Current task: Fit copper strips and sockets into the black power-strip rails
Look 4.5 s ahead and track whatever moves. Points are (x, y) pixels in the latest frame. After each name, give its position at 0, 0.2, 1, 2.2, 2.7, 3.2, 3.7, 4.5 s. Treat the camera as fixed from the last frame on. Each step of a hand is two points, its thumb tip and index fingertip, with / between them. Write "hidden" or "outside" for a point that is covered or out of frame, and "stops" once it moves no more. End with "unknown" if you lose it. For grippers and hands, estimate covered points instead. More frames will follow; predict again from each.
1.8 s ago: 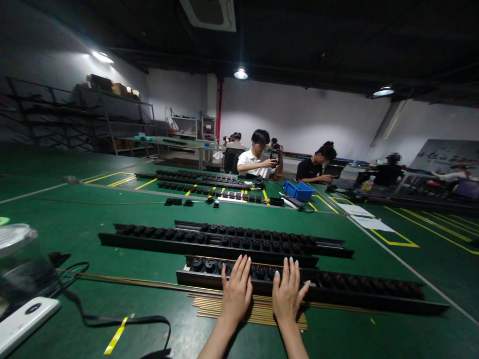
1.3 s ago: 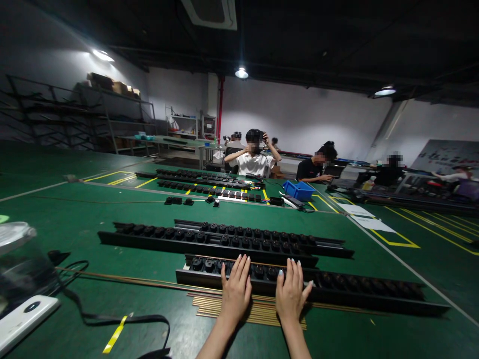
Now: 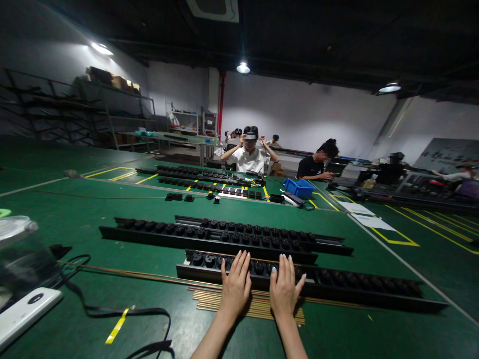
left hand: (246, 273)/(253, 255) (246, 273)/(253, 255) (246, 273)/(250, 253) (243, 275)/(248, 253) (235, 267)/(239, 250) (226, 264)/(230, 247) (211, 261)/(212, 244) (207, 260)/(205, 244)
right hand: (276, 271)/(282, 256) (270, 272)/(276, 255) (256, 274)/(261, 255) (249, 275)/(248, 257) stops

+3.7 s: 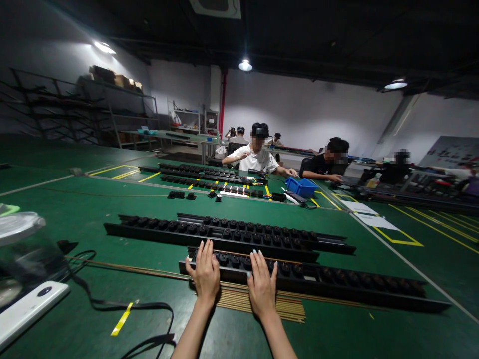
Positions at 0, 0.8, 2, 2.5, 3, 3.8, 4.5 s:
left hand: (213, 258)/(214, 242) (209, 257)/(207, 241) (242, 267)/(247, 250) (248, 270)/(254, 253) stops
right hand: (252, 272)/(251, 254) (252, 272)/(252, 254) (253, 273)/(252, 254) (252, 272)/(250, 255) (256, 271)/(259, 253) (269, 270)/(271, 253) (278, 270)/(280, 255)

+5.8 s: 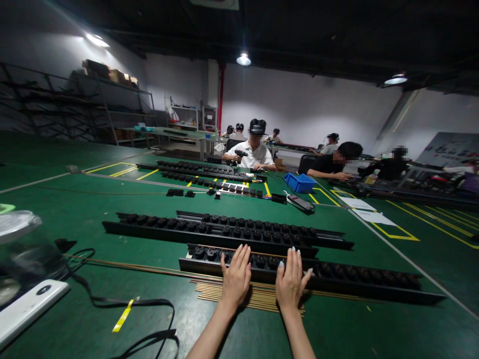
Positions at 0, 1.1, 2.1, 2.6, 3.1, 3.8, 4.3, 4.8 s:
left hand: (247, 265)/(253, 248) (246, 264)/(253, 248) (238, 262)/(243, 245) (222, 258)/(226, 241) (213, 255)/(214, 239) (212, 254)/(209, 238) (228, 259)/(232, 242) (237, 261)/(242, 245)
right hand: (282, 265)/(290, 250) (257, 268)/(257, 249) (251, 268)/(251, 249) stops

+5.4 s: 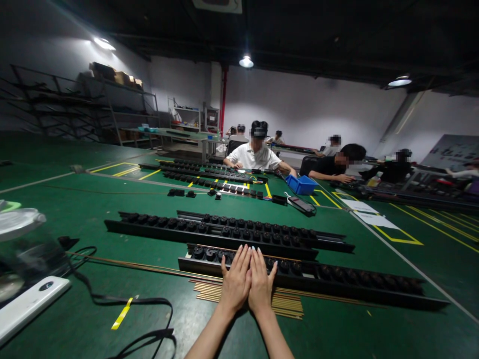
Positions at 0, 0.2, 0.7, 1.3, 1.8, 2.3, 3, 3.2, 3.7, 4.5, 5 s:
left hand: (246, 269)/(251, 250) (246, 269)/(252, 251) (246, 270)/(252, 251) (246, 270)/(252, 251) (246, 269)/(251, 250) (246, 269)/(252, 251) (250, 269)/(250, 251) (250, 269)/(250, 251) (250, 268)/(250, 250) (232, 298)/(240, 281) (238, 335)/(239, 303)
right hand: (251, 269)/(249, 251) (251, 270)/(249, 251) (252, 270)/(252, 251) (266, 267)/(267, 251) (279, 267)/(282, 252) (289, 266)/(292, 252) (271, 266)/(276, 249) (266, 267)/(269, 249) (251, 269)/(249, 250) (254, 299)/(243, 288) (245, 336)/(239, 307)

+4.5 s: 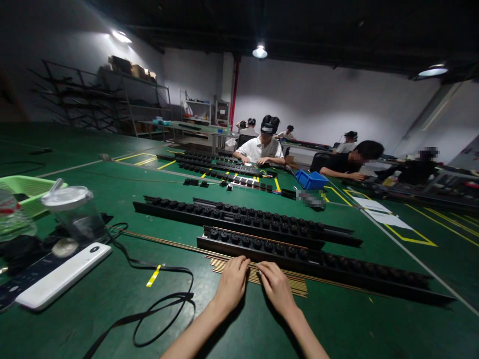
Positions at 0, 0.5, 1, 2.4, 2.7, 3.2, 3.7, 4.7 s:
thin copper strip: hidden hidden (256, 277) (256, 265) (263, 245) (260, 238) stops
left hand: (245, 271)/(252, 258) (250, 300)/(250, 276) (251, 303)/(251, 278) (238, 264)/(245, 264) (246, 244)/(253, 239) (249, 244)/(253, 231) stops
right hand: (264, 274)/(254, 264) (255, 302)/(251, 279) (265, 288)/(256, 278) (268, 267)/(265, 268) (274, 248)/(270, 248) (272, 241)/(268, 241) (272, 240)/(268, 239) (323, 237)/(320, 231)

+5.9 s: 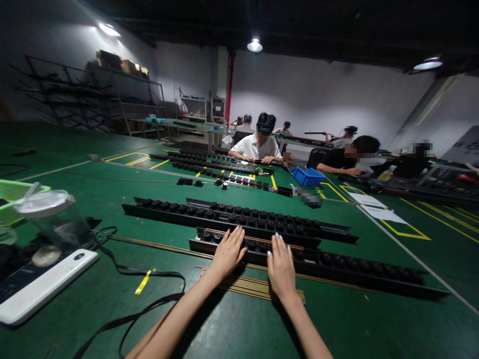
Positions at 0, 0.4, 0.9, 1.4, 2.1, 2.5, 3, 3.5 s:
right hand: (272, 254)/(274, 237) (258, 253)/(257, 237) (256, 252)/(255, 237) (249, 252)/(253, 236) (258, 254)/(265, 238) (266, 253)/(272, 237) (275, 254)/(283, 238) (280, 254)/(286, 239)

